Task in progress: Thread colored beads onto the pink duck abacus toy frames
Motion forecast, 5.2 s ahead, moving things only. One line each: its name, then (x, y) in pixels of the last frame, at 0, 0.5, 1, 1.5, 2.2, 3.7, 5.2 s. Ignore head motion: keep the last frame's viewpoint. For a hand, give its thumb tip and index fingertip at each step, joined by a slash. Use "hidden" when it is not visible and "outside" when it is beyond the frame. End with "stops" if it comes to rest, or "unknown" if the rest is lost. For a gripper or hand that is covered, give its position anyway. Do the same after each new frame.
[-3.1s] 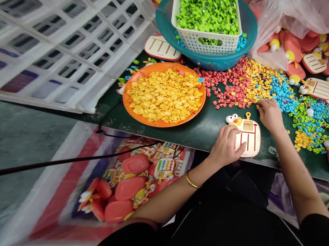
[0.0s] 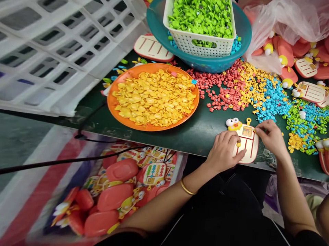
left hand: (245, 150)/(240, 143) (247, 151)/(238, 147) (246, 151)/(244, 139) (249, 152)/(240, 143) (246, 149)/(255, 140) (249, 150)/(241, 142) (247, 150)/(243, 138)
right hand: (257, 125)/(255, 126) (251, 138)/(244, 136) (257, 127)/(251, 125) (255, 124)/(248, 122) (258, 132)/(253, 129) (254, 139)/(250, 136) (256, 131)/(250, 128)

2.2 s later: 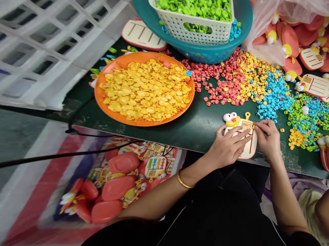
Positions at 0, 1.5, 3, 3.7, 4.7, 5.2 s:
left hand: (245, 146)/(255, 138) (247, 147)/(240, 139) (246, 148)/(242, 135) (248, 145)/(255, 133) (251, 149)/(251, 137) (252, 149)/(252, 136)
right hand: (258, 129)/(253, 126) (253, 137)/(250, 133) (256, 128)/(249, 125) (252, 120)/(252, 124) (258, 124)/(253, 123) (275, 119)/(272, 117)

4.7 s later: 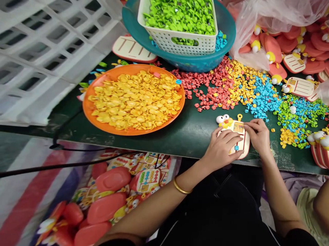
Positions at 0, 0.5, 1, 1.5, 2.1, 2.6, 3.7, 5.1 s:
left hand: (243, 151)/(243, 140) (244, 151)/(244, 138) (245, 150)/(242, 134) (243, 150)/(240, 132) (243, 147)/(251, 137) (243, 150)/(246, 137) (247, 152)/(244, 133) (247, 153)/(247, 127)
right hand: (248, 126)/(245, 126) (265, 120)/(262, 119) (246, 133)/(241, 132) (245, 134)/(240, 133) (278, 122)/(274, 116) (267, 127)/(263, 126) (248, 132)/(241, 125) (251, 133)/(243, 126)

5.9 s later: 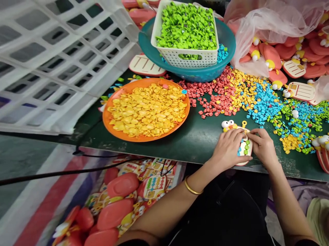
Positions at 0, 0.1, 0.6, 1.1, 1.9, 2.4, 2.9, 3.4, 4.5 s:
left hand: (251, 158)/(247, 137) (251, 158)/(248, 135) (249, 159)/(248, 139) (248, 158)/(247, 140) (246, 162)/(247, 141) (249, 166)/(247, 143) (251, 166)/(247, 144) (248, 158)/(246, 141) (262, 155)/(262, 161)
right hand: (252, 138)/(244, 135) (254, 140)/(245, 138) (273, 132)/(272, 130) (302, 111)/(299, 109) (287, 105)/(284, 103) (260, 108)/(254, 108) (257, 139)/(247, 140) (290, 151)/(296, 143) (263, 160)/(261, 157)

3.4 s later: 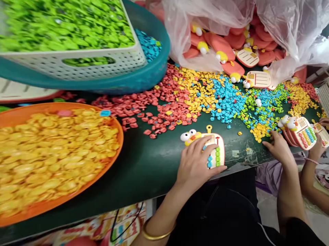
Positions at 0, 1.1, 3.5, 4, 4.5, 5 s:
pink duck abacus frame: (259, 79) (259, 79) (257, 77) (205, 170) (198, 173) (201, 169)
left hand: (224, 166)/(217, 148) (233, 163)/(236, 166) (194, 204)/(203, 183) (196, 163)/(178, 145) (206, 176)/(204, 154) (214, 176)/(202, 151)
right hand: (264, 140)/(267, 131) (236, 166)/(232, 165) (264, 82)/(260, 81) (211, 148)/(204, 146) (211, 135)/(211, 136) (218, 156)/(209, 156)

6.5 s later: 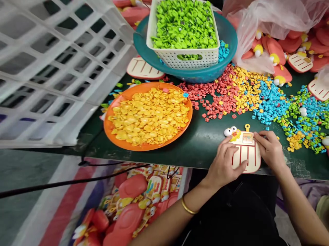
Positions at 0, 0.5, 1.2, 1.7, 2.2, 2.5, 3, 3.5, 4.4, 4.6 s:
left hand: (247, 161)/(241, 150) (249, 162)/(239, 159) (247, 160)/(242, 147) (246, 159)/(243, 143) (247, 159)/(240, 147) (246, 159)/(251, 146) (248, 158)/(240, 144) (248, 159)/(241, 146) (244, 156)/(240, 142) (245, 155)/(238, 143)
right hand: (258, 139)/(251, 136) (243, 139)/(234, 137) (259, 137)/(255, 135) (250, 151)/(240, 146) (239, 113)/(237, 112) (259, 124)/(254, 126) (258, 135)/(253, 135) (259, 146)/(250, 144) (250, 115)/(244, 114) (254, 126)/(248, 125)

